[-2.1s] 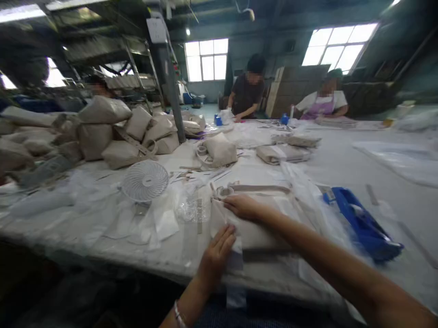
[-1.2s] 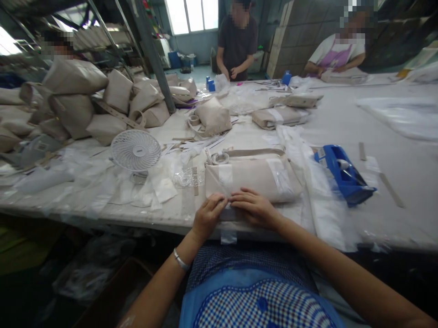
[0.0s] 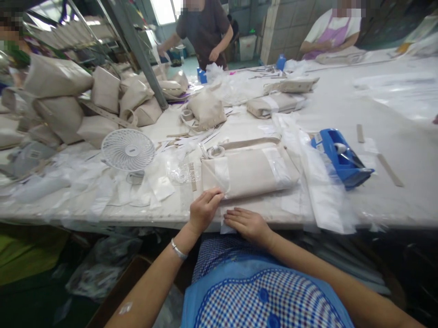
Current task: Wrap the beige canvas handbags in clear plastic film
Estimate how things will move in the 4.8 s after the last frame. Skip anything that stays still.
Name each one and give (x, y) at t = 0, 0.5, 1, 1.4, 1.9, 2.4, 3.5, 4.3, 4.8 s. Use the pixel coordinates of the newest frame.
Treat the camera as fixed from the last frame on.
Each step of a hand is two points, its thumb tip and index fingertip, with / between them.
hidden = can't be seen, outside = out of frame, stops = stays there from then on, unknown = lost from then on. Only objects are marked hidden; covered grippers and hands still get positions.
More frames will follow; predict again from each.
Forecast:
beige canvas handbag: (248, 171) (249, 170) (247, 169) (248, 168) (241, 169) stops
clear plastic film strip: (224, 199) (224, 203) (224, 184) (224, 180) (223, 177) (224, 177) (222, 179) (224, 183) (221, 177)
piece of clear tape: hidden hidden hidden hidden hidden (384, 149) (319, 182) (218, 178) (221, 177)
left hand: (218, 199)/(225, 195) (219, 198)/(226, 193) (218, 199)/(223, 196) (218, 198)/(225, 188) (219, 198)/(225, 184) (219, 198)/(225, 184) (216, 197)/(219, 183) (215, 198)/(220, 184) (217, 199)/(223, 190)
right hand: (234, 225)/(222, 223) (234, 231)/(220, 229) (229, 181)/(219, 182) (221, 171)/(225, 171) (352, 160)/(352, 158) (385, 155)/(390, 155) (336, 188)/(322, 188) (220, 177)/(223, 170) (254, 151)/(257, 152)

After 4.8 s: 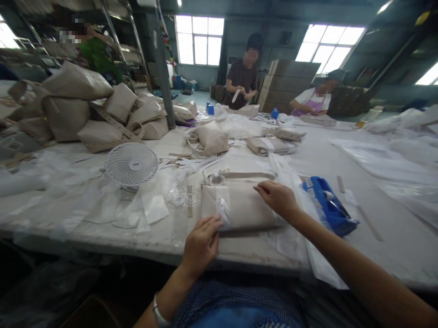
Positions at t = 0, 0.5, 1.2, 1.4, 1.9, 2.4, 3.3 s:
beige canvas handbag: (243, 205) (239, 201) (226, 204) (221, 202) (212, 205) (218, 206) (229, 198)
left hand: (216, 232)/(224, 221) (207, 206)/(194, 188) (254, 215)/(261, 202) (257, 217)/(257, 197) (271, 213)/(269, 197) (252, 214)/(250, 198) (225, 211)/(223, 197)
right hand: (256, 187)/(258, 187) (285, 187)/(282, 185) (280, 202)/(281, 191) (280, 204)/(282, 190) (290, 204)/(313, 185) (282, 206)/(285, 197) (250, 210)/(247, 197)

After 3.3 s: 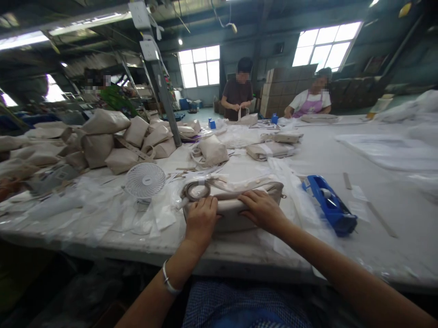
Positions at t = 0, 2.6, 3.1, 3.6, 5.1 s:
beige canvas handbag: (233, 204) (356, 173) stops
beige canvas handbag: (212, 151) (211, 148) (209, 151) (227, 152) (229, 205)
left hand: (220, 213)/(217, 201) (231, 146)/(221, 141) (221, 139)/(216, 137) (205, 139)/(207, 135) (207, 222)/(224, 206)

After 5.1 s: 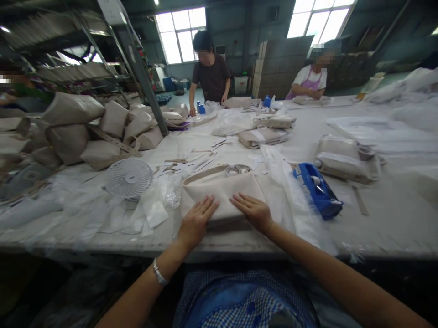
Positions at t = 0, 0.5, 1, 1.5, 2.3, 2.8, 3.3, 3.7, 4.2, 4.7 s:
beige canvas handbag: (222, 196) (222, 195) (221, 191) (221, 193) (223, 191) (222, 191) (222, 192) (220, 194) (208, 155) (217, 197)
left hand: (200, 217)/(217, 201) (198, 221)/(211, 202) (221, 208)/(234, 193) (225, 213)/(239, 203) (217, 202)/(215, 185) (220, 202)/(221, 188) (224, 206)/(224, 190) (223, 205)/(222, 191) (211, 216)/(221, 202) (211, 207)/(209, 194)
right hand: (244, 205)/(231, 200) (245, 206)/(231, 201) (260, 201)/(250, 190) (263, 205)/(248, 198) (227, 200)/(220, 184) (226, 197)/(220, 184) (241, 210)/(236, 221) (233, 200)/(228, 203) (233, 182)/(230, 169) (216, 226)/(208, 214)

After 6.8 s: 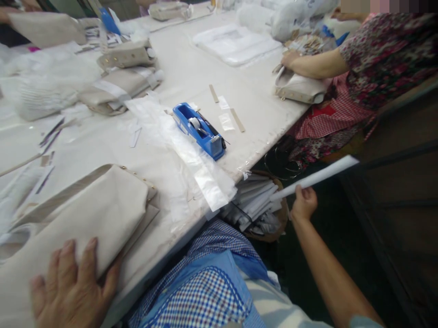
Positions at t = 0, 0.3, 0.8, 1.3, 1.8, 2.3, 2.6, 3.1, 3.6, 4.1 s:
beige canvas handbag: (79, 232) (70, 248) (47, 260) (48, 262) (54, 261) (24, 272) outside outside outside (29, 263)
white foam roll: (316, 178) hidden outside outside hidden hidden hidden hidden hidden hidden
clear plastic film strip: hidden hidden hidden hidden hidden hidden (169, 176) (130, 267) (143, 258) (118, 294)
left hand: (116, 264)/(92, 242) (79, 286)/(85, 245) (88, 289)/(74, 250) (79, 287)/(85, 251) (91, 279)/(93, 249) (62, 285)/(41, 268) (44, 290)/(8, 275) (30, 295)/outside (28, 294)/outside (60, 284)/(55, 258)
right hand: (295, 183)/(301, 182) (195, 244)/(184, 237) (105, 274)/(87, 275) (136, 228)/(95, 244) (120, 259)/(128, 254) (132, 246)/(121, 237) (168, 196)/(166, 198) (130, 231)/(129, 224) (101, 229)/(110, 220) (121, 260)/(91, 275)

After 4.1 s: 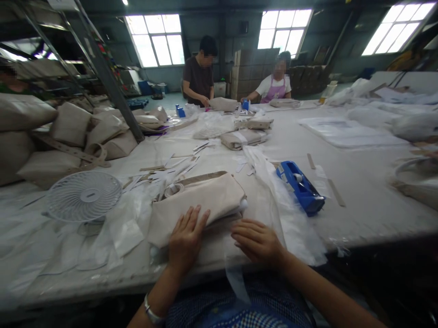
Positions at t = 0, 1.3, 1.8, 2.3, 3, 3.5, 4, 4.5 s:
clear plastic film strip: (234, 260) (236, 260) (235, 257) (235, 254) (226, 193) (230, 203) (231, 204) (228, 200)
left hand: (196, 227)/(208, 212) (221, 234)/(229, 220) unknown
right hand: (238, 239)/(227, 234) (225, 184)/(228, 179) (223, 185)/(226, 179) (226, 180)/(227, 181) (230, 198)/(226, 184) (241, 218)/(230, 217) (244, 238)/(238, 231) (234, 216)/(228, 213)

